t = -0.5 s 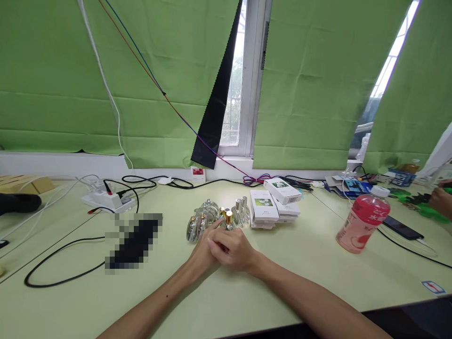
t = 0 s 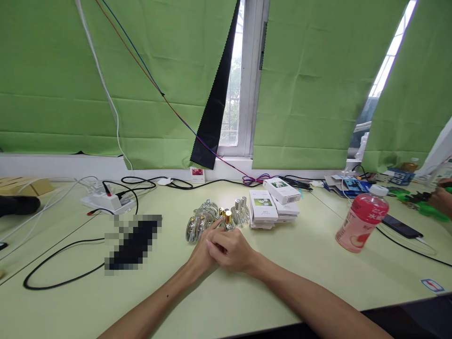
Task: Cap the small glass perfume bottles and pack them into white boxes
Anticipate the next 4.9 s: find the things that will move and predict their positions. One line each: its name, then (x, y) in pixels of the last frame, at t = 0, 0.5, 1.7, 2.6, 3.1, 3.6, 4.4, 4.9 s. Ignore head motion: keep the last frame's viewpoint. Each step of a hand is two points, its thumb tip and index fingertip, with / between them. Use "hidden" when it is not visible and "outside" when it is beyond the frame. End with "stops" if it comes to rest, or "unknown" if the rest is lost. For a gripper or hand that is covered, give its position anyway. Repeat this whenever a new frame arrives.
right hand: (211, 241)/(214, 254) (213, 237)/(217, 251) (223, 224)/(227, 235) (226, 225)/(226, 230) (226, 226)/(225, 231) (228, 235)/(221, 237) (223, 235)/(220, 234) (223, 235)/(221, 232)

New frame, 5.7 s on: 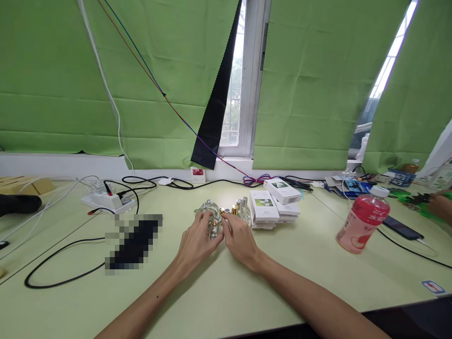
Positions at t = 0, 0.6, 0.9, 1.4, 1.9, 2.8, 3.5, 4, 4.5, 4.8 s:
round clear glass perfume bottle: (215, 227) (222, 228) (224, 229) (222, 231) (222, 235) (216, 237) stops
left hand: (219, 228)/(214, 218) (227, 234)/(223, 217) (227, 236)/(223, 218) (227, 233)/(223, 217) (199, 223)/(201, 222) (203, 220)/(205, 224) (212, 217)/(216, 216) stops
right hand: (225, 222)/(219, 217) (229, 217)/(222, 214) (231, 217)/(224, 212) (233, 215)/(226, 213) (226, 217)/(223, 216) (215, 231)/(217, 215) (214, 240)/(214, 211) stops

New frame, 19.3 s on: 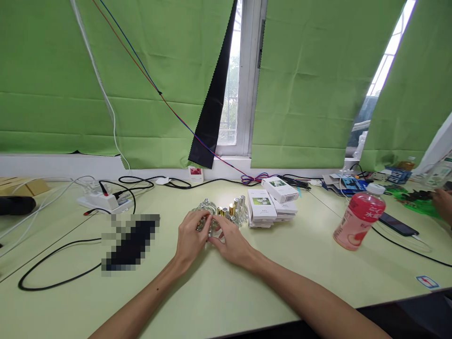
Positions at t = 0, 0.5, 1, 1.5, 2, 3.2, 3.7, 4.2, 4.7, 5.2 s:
left hand: (210, 217)/(212, 216) (209, 217)/(212, 218) (210, 217)/(211, 216) (210, 216)/(210, 212) (209, 217)/(211, 214) (205, 212)/(207, 212) (189, 206)/(197, 211) (192, 207)/(198, 214) stops
right hand: (211, 239)/(207, 218) (210, 239)/(207, 216) (211, 239)/(207, 218) (211, 239)/(207, 218) (211, 238)/(208, 217) (217, 236)/(217, 213) (217, 234)/(211, 213) (216, 233)/(211, 211) stops

